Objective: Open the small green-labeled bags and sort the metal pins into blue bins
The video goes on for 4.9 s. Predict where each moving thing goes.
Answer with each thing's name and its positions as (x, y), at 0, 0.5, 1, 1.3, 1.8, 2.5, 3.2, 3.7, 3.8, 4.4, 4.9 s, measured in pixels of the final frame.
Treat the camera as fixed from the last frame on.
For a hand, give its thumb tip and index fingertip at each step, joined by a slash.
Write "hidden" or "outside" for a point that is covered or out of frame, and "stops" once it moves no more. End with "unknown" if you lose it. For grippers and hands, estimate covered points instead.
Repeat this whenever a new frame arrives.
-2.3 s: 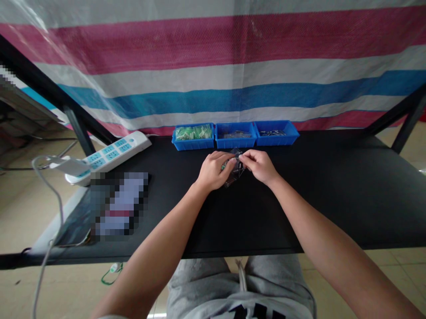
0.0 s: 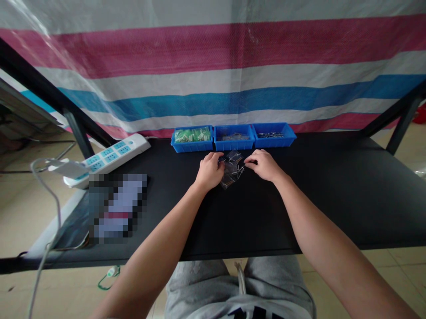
thin metal pin: hidden (242, 165) (235, 161) (234, 159) (235, 160) (260, 138) hidden hidden hidden hidden hidden
thin metal pin: hidden hidden hidden hidden hidden (240, 173) (240, 173) (240, 173) (240, 173) (240, 167) (236, 159)
left hand: (221, 162)/(224, 155) (223, 163)/(225, 157) (229, 161)/(231, 163) (229, 161)/(230, 163) (227, 158)/(229, 165) (223, 158)/(219, 145) (221, 160)/(222, 148) (219, 161)/(222, 157) (220, 161)/(222, 158) (224, 156)/(225, 155) (229, 160)/(232, 163)
right hand: (246, 164)/(244, 164) (247, 162)/(247, 167) (240, 162)/(238, 165) (237, 159)/(237, 162) (235, 161)/(236, 165) (263, 136)/(262, 147) (269, 141)/(269, 139) (241, 172)/(239, 172) (239, 172)/(238, 173) (240, 162)/(240, 164) (238, 160)/(237, 161)

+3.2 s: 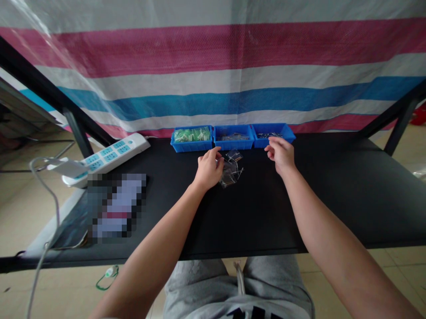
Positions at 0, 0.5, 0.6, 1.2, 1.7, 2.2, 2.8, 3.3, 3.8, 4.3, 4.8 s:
thin metal pin: (240, 173) (240, 173) (240, 173) (240, 167) (236, 159) (236, 158) (240, 158) (262, 134) hidden hidden hidden
left hand: (220, 160)/(222, 148) (218, 161)/(221, 157) (220, 161)/(222, 158) (223, 156)/(225, 155) (229, 160)/(231, 162) (231, 160)/(232, 160) (229, 161)/(231, 159) (225, 159)/(228, 157) (218, 160)/(222, 156) (220, 161)/(223, 158) (222, 162)/(224, 160)
right hand: (269, 141)/(268, 139) (240, 172)/(239, 172) (239, 172)/(238, 173) (240, 162)/(240, 164) (238, 160)/(237, 161) (241, 157)/(240, 164) (244, 155)/(244, 159) (264, 140)/(263, 133) (244, 160)/(242, 162) (239, 172)/(241, 165) (241, 168)/(244, 169)

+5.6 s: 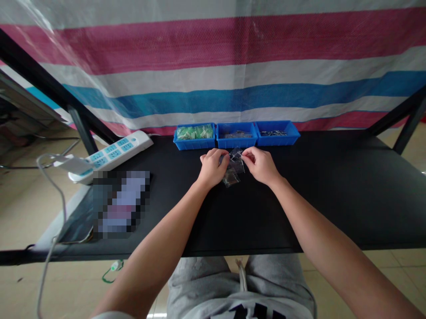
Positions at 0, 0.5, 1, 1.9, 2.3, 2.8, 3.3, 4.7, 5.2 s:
thin metal pin: (240, 157) (236, 161) (235, 159) (250, 141) hidden hidden hidden hidden hidden
thin metal pin: hidden hidden hidden hidden hidden (243, 166) (242, 162) (236, 161) (237, 159)
left hand: (227, 156)/(229, 156) (232, 158)/(228, 169) (230, 158)/(229, 160) (230, 156)/(230, 155) (229, 159)/(231, 159) (221, 159)/(224, 154) (224, 159)/(227, 155) (233, 160)/(231, 169) (232, 159)/(234, 162)
right hand: (242, 157)/(242, 157) (235, 165)/(236, 163) (239, 160)/(239, 166) (254, 143)/(254, 152) (268, 136)/(266, 138) (253, 149)/(252, 151) (246, 165)/(246, 165) (236, 165)/(239, 165) (239, 159)/(242, 165)

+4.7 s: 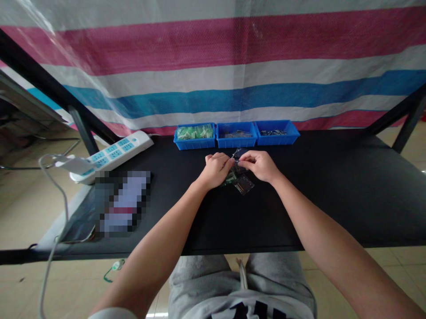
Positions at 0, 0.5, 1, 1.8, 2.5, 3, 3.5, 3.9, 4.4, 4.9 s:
thin metal pin: (236, 160) (237, 159) (237, 159) (266, 134) hidden hidden hidden hidden hidden hidden
left hand: (233, 159)/(231, 168) (232, 158)/(234, 162) (233, 160)/(232, 163) (227, 160)/(229, 155) (222, 160)/(226, 158) (233, 160)/(232, 156) (232, 160)/(234, 159) (231, 159)/(234, 157) (234, 160)/(236, 158) (231, 157)/(234, 155)
right hand: (236, 164)/(239, 164) (239, 158)/(242, 164) (239, 160)/(243, 164) (269, 136)/(270, 136) (240, 170)/(239, 164) (240, 162)/(244, 157) (238, 161)/(237, 151) (243, 156)/(240, 152) (237, 161)/(238, 158) (240, 158)/(237, 154)

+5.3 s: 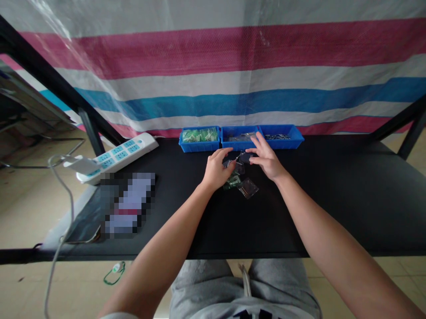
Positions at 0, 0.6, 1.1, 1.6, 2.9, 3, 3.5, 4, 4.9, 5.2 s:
small clear plastic bag: hidden (237, 167) (238, 168) (239, 168) (239, 161) (240, 161) (240, 159) (246, 151) hidden hidden
left hand: (233, 162)/(233, 149) (223, 161)/(228, 155) (227, 165)/(235, 159) (230, 162)/(235, 158) (230, 161)/(238, 151) (231, 165)/(236, 145) (233, 158)/(235, 158) (231, 161)/(234, 150) (233, 164)/(236, 155) (234, 164)/(237, 156)
right hand: (250, 159)/(253, 132) (249, 161)/(246, 157) (240, 169)/(238, 162) (243, 168)/(245, 167) (244, 161)/(246, 151) (245, 160)/(247, 148) (246, 164)/(242, 154) (250, 158)/(247, 146) (248, 165)/(244, 156) (245, 166)/(244, 157)

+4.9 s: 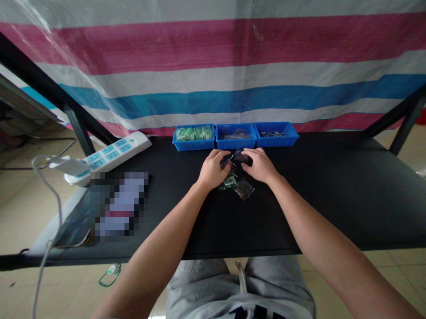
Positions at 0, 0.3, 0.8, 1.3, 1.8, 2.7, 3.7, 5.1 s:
left hand: (228, 163)/(231, 153) (229, 163)/(231, 154) (234, 165)/(234, 156) (231, 158)/(234, 157) (231, 162)/(237, 162) (233, 159)/(227, 146) (225, 159)/(228, 157) (222, 160)/(227, 158)
right hand: (243, 164)/(239, 154) (240, 164)/(239, 155) (242, 151)/(240, 155) (240, 155)/(239, 152) (240, 160)/(239, 153) (244, 159)/(241, 164) (241, 159)/(239, 155) (244, 184)/(244, 182)

